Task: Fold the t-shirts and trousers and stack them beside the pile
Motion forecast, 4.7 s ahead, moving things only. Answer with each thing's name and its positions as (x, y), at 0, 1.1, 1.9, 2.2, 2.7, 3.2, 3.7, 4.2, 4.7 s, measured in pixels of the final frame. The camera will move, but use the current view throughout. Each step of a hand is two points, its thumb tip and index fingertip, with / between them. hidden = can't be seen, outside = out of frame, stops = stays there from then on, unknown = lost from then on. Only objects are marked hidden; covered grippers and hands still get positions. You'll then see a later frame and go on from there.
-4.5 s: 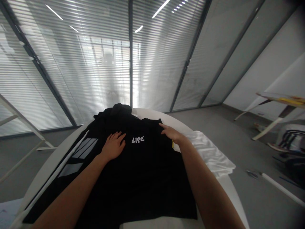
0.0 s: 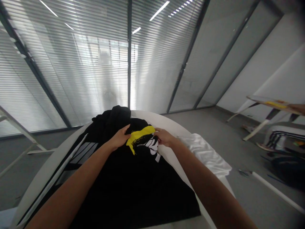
black t-shirt with yellow and white print: (139, 169) (151, 165) (155, 167) (155, 169) (155, 171) (157, 167) (157, 169) (158, 171) (157, 174)
left hand: (133, 135)/(133, 124) (136, 134)/(138, 132) (140, 148)/(137, 149) (144, 165)/(145, 148) (140, 187)/(142, 156) (141, 169)/(148, 154) (136, 177)/(147, 167) (136, 209)/(148, 184) (126, 187)/(137, 184)
right hand: (153, 135)/(150, 130) (162, 140)/(164, 133) (164, 158)/(167, 143) (165, 165)/(167, 148) (169, 173)/(172, 149) (171, 167)/(168, 147) (168, 169)/(166, 156) (173, 170)/(171, 160) (169, 162)/(169, 154)

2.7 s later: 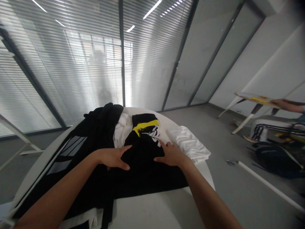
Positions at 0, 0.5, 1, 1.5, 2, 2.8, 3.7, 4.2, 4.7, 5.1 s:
black t-shirt with yellow and white print: (143, 157) (145, 155) (145, 155) (145, 157) (143, 159) (141, 164) (137, 165) (135, 165) (136, 168) (136, 168)
left hand: (127, 168)/(131, 145) (130, 156)/(138, 144) (125, 162)/(136, 154) (123, 185)/(136, 168) (115, 168)/(125, 167) (122, 150)/(121, 153) (126, 145)/(126, 145) (123, 147)/(127, 141) (125, 149)/(120, 155) (126, 147)/(124, 146)
right hand: (155, 159)/(159, 139) (158, 154)/(155, 137) (154, 155)/(153, 145) (159, 156)/(158, 148) (155, 149)/(156, 143) (149, 146)/(148, 154) (138, 210)/(131, 184) (143, 159)/(143, 158) (147, 170)/(149, 169) (145, 159)/(151, 166)

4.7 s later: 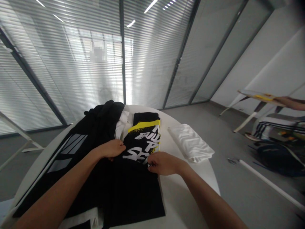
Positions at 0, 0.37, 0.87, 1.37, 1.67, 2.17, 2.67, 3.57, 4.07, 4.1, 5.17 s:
black t-shirt with yellow and white print: (138, 167) (138, 167) (138, 165) (139, 162) (139, 163) (139, 161) (140, 157) (140, 158) (139, 161) stops
left hand: (127, 147)/(121, 153) (128, 145)/(126, 144) (131, 124)/(130, 125) (138, 121)/(138, 119) (137, 120)/(135, 118) (140, 117)/(139, 113) (135, 115)/(137, 110) (132, 118)/(137, 115) (135, 119)/(137, 116) (136, 119)/(137, 116) (139, 128)/(142, 120)
right hand: (150, 168)/(151, 168) (147, 157)/(153, 165) (159, 121)/(159, 123) (157, 119)/(158, 115) (156, 120)/(156, 115) (156, 119)/(156, 113) (161, 113)/(163, 107) (163, 118)/(160, 113) (154, 125)/(155, 121) (154, 125)/(155, 121) (154, 127)/(154, 124)

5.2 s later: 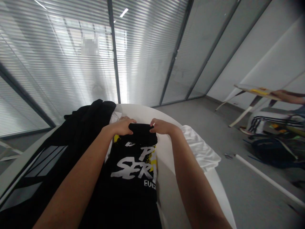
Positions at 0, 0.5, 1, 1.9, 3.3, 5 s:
black t-shirt with yellow and white print: (133, 176) (133, 176) (133, 177) (137, 166) (135, 162) (136, 162)
left hand: (132, 134)/(136, 124) (130, 131)/(131, 123) (128, 130)/(124, 125) (130, 119)/(130, 110) (121, 126)/(125, 123) (132, 124)/(130, 121)
right hand: (151, 132)/(150, 127) (149, 144)/(152, 143) (147, 130)/(152, 132) (156, 113)/(159, 111) (157, 127)/(152, 127) (142, 126)/(144, 120)

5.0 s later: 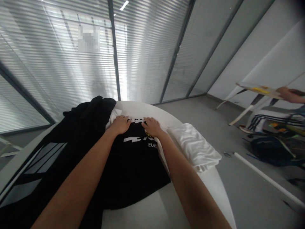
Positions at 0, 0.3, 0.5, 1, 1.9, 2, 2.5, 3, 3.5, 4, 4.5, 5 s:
black t-shirt with yellow and white print: (136, 159) (137, 160) (137, 159) (139, 148) (139, 149) (138, 150) (137, 154) (135, 155) stops
left hand: (132, 121)/(130, 118) (129, 122)/(129, 121) (129, 120)/(128, 118) (130, 115)/(132, 113) (133, 181)/(135, 179) (131, 177)/(132, 178) (121, 169)/(123, 168) (116, 168)/(120, 165) (115, 162)/(117, 158) (113, 169)/(116, 167) (124, 180)/(124, 184) (121, 165)/(122, 156)
right hand: (142, 124)/(144, 118) (151, 127)/(150, 120) (152, 126)/(151, 116) (152, 122)/(152, 118) (159, 158)/(157, 145) (163, 160)/(156, 147) (146, 178)/(142, 153) (152, 171)/(148, 151) (156, 165)/(152, 145) (157, 170)/(147, 153) (164, 184)/(147, 181) (153, 169)/(146, 164)

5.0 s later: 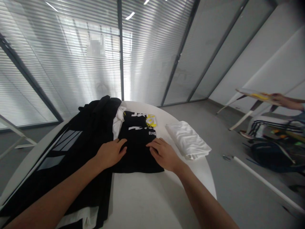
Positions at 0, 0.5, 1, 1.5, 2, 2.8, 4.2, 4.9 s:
black t-shirt with yellow and white print: (138, 142) (139, 144) (139, 143) (139, 155) (140, 155) (141, 161) (143, 160) (140, 145)
left hand: (126, 147)/(127, 142) (122, 152)/(126, 147) (123, 157)/(126, 151) (121, 170)/(121, 174) (122, 157)/(122, 152) (120, 168)/(127, 163) (131, 125)/(127, 123) (129, 119)/(128, 114)
right hand: (152, 150)/(146, 147) (150, 155)/(148, 146) (155, 150)/(153, 145) (156, 161)/(156, 162) (155, 152)/(156, 148) (163, 155)/(158, 157) unknown

